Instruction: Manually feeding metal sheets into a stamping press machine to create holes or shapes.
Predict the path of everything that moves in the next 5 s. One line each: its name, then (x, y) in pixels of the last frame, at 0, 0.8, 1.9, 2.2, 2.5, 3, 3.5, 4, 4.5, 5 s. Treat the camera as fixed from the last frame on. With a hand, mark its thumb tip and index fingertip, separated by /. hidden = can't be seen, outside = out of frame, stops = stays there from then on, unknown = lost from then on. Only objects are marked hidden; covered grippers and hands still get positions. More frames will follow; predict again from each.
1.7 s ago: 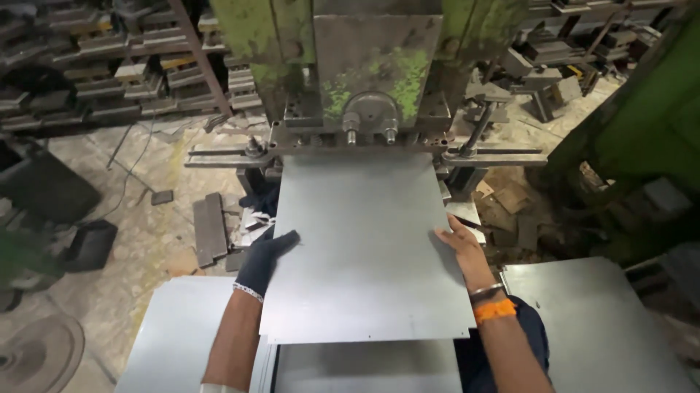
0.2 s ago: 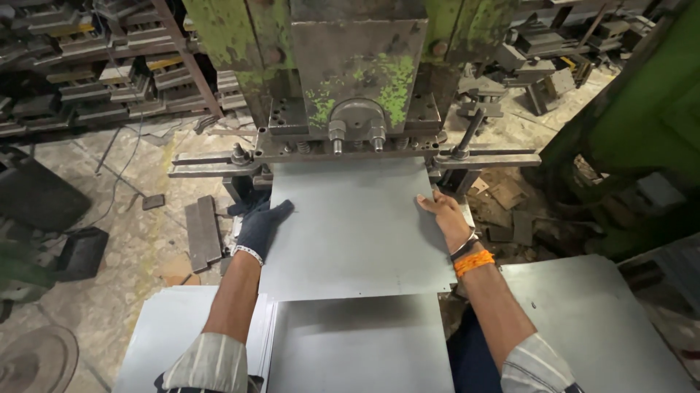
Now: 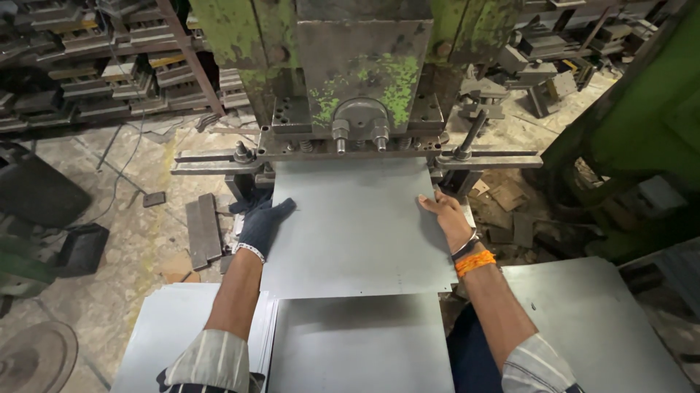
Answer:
notched metal sheet: (357, 222) (362, 220) (368, 302) (369, 304) (361, 305) (361, 299) stops
notched metal sheet: (180, 344) (180, 344) (180, 344) (180, 344) (180, 344) (180, 344) (175, 376) (121, 340) (332, 293) (354, 236)
left hand: (300, 201)/(287, 198) (310, 198)/(300, 199) (319, 275)/(291, 255) (314, 278)/(292, 254) (280, 290)/(275, 272) (167, 332)/(124, 341) (128, 349)/(116, 370) (21, 311)/(29, 328) (265, 301)/(268, 285) (289, 222)/(281, 215)
right hand: (415, 202)/(429, 209) (428, 198)/(430, 188) (432, 293)/(443, 275) (429, 301)/(447, 275) (291, 315)/(285, 283) (228, 344)/(223, 330) (252, 375)/(245, 348) (225, 333)/(241, 285) (421, 291)/(418, 271) (431, 225)/(431, 213)

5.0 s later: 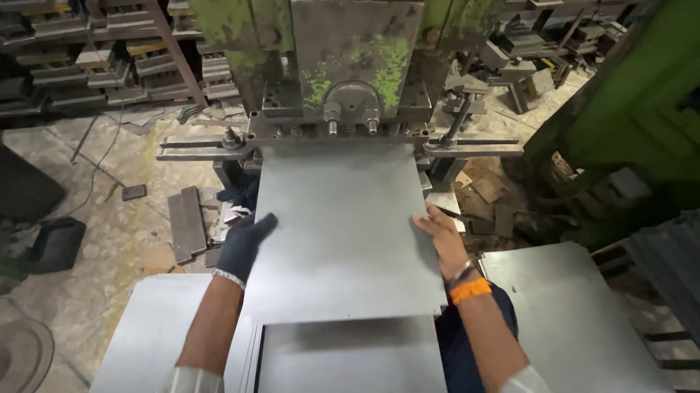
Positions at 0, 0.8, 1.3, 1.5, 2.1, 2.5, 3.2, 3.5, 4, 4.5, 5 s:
notched metal sheet: (343, 229) (344, 209) (341, 209) (337, 211) (339, 217) (340, 236) (350, 294) (350, 292) (346, 301) (345, 295) (345, 295)
notched metal sheet: (164, 338) (164, 338) (164, 338) (164, 338) (164, 338) (164, 338) (164, 338) (164, 338) (164, 338) (164, 338) (131, 368)
left hand: (277, 216)/(269, 209) (292, 183)/(267, 185) (289, 186)/(269, 184) (286, 186)/(266, 185) (285, 191)/(269, 193) (280, 223)/(257, 217) (295, 272)/(270, 248) (300, 263)/(277, 236) (277, 267)/(260, 239) (176, 314)/(147, 304) (142, 325)/(95, 340)
right hand: (418, 218)/(417, 207) (406, 182)/(407, 176) (403, 182)/(404, 178) (399, 184)/(401, 180) (400, 187)/(401, 182) (402, 222)/(407, 208) (407, 284)/(424, 264) (407, 289)/(427, 267) (357, 286)/(362, 255) (242, 359)/(239, 339) (247, 364)/(239, 347)

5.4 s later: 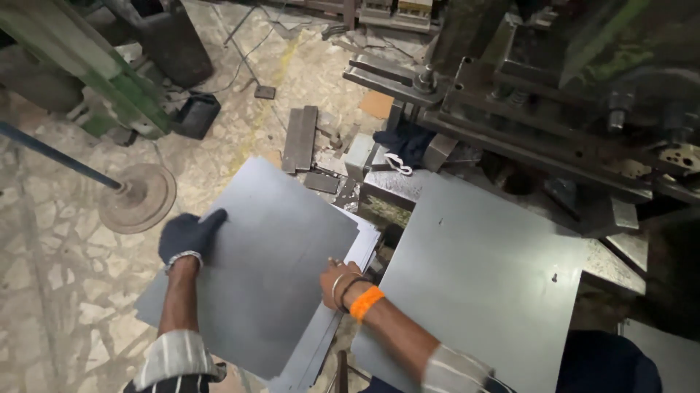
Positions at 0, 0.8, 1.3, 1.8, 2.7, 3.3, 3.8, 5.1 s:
notched metal sheet: (252, 267) (575, 365) (640, 287) (614, 220) (611, 214) (579, 212) (577, 274) (482, 297)
left hand: (224, 215)/(200, 233) (350, 260)/(353, 240) (442, 207)/(430, 177) (482, 153)/(458, 141) (481, 150)/(451, 146) (481, 148)/(451, 140) (482, 218)/(454, 180) (445, 225)/(418, 211)
right hand: (328, 293)/(328, 277) (563, 338)/(560, 303) (620, 271)/(618, 249) (613, 211)/(614, 201) (621, 196)/(630, 208) (618, 198)/(620, 209) (597, 271)/(618, 248) (533, 311)/(575, 301)

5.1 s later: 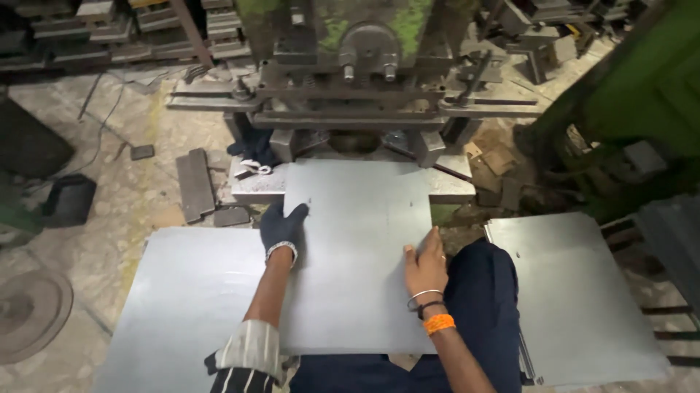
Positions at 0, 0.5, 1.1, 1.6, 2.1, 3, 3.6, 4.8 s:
notched metal sheet: (357, 254) (359, 220) stops
notched metal sheet: (188, 311) (188, 311) (182, 310) (139, 279) (280, 252) (357, 168) (356, 169) (349, 160)
left hand: (311, 208)/(291, 206) (234, 235)/(233, 232) (142, 269)/(95, 293) (47, 232)/(42, 263) (177, 230)/(180, 242) (301, 142)/(283, 143) (299, 141)/(274, 143) (295, 136)/(281, 140)
right hand: (407, 251)/(436, 229) (258, 268)/(251, 253) (254, 289)/(254, 285) (229, 274)/(232, 235) (357, 232)/(376, 216) (434, 157)/(423, 141) (415, 146)/(421, 151) (407, 138)/(409, 140)

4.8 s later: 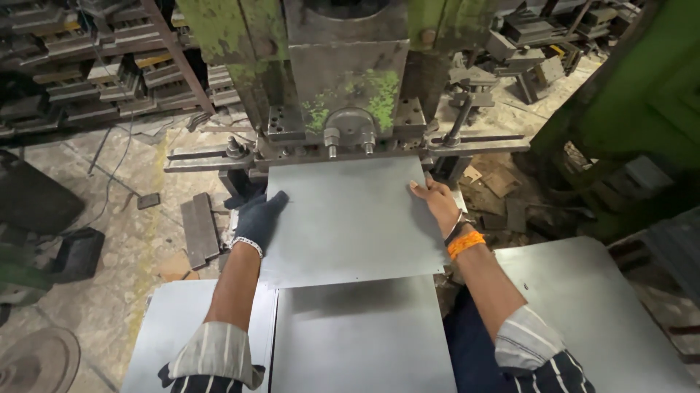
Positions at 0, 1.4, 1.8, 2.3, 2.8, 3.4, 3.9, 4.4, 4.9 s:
notched metal sheet: (350, 214) (361, 293) (362, 294) (369, 294) (381, 299) (400, 283) stops
notched metal sheet: (186, 338) (186, 338) (186, 338) (186, 338) (186, 338) (186, 338) (148, 370) (129, 351) (269, 318)
left hand: (293, 196)/(280, 198) (312, 269)/(283, 246) (310, 253)/(286, 232) (295, 255)/(283, 234) (286, 265)/(286, 266) (175, 322)/(139, 332) (122, 344)/(106, 371) (62, 338)/(77, 345) (205, 281)/(191, 284)
right hand: (406, 187)/(408, 188) (424, 290)/(442, 267) (420, 294)/(440, 271) (422, 287)/(432, 278) (402, 281)/(428, 257) (240, 357)/(239, 331) (235, 360)/(237, 328) (266, 270)/(226, 290) (401, 266)/(362, 264)

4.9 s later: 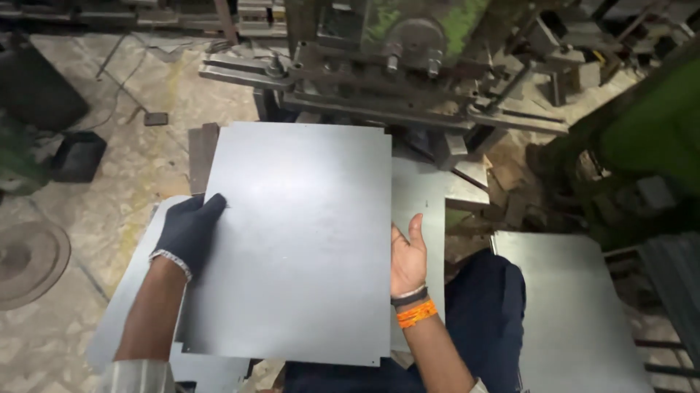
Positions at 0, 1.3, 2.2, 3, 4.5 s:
notched metal sheet: (295, 240) (377, 189) (383, 160) (384, 155) (365, 272)
left hand: (228, 196)/(210, 198) (310, 184)/(298, 176) (321, 140)/(314, 133) (333, 136)/(316, 134) (285, 260)/(280, 239)
right hand: (421, 223)/(384, 213) (446, 191)/(449, 183) (450, 143)/(455, 149) (447, 142)/(448, 138) (432, 269)/(439, 247)

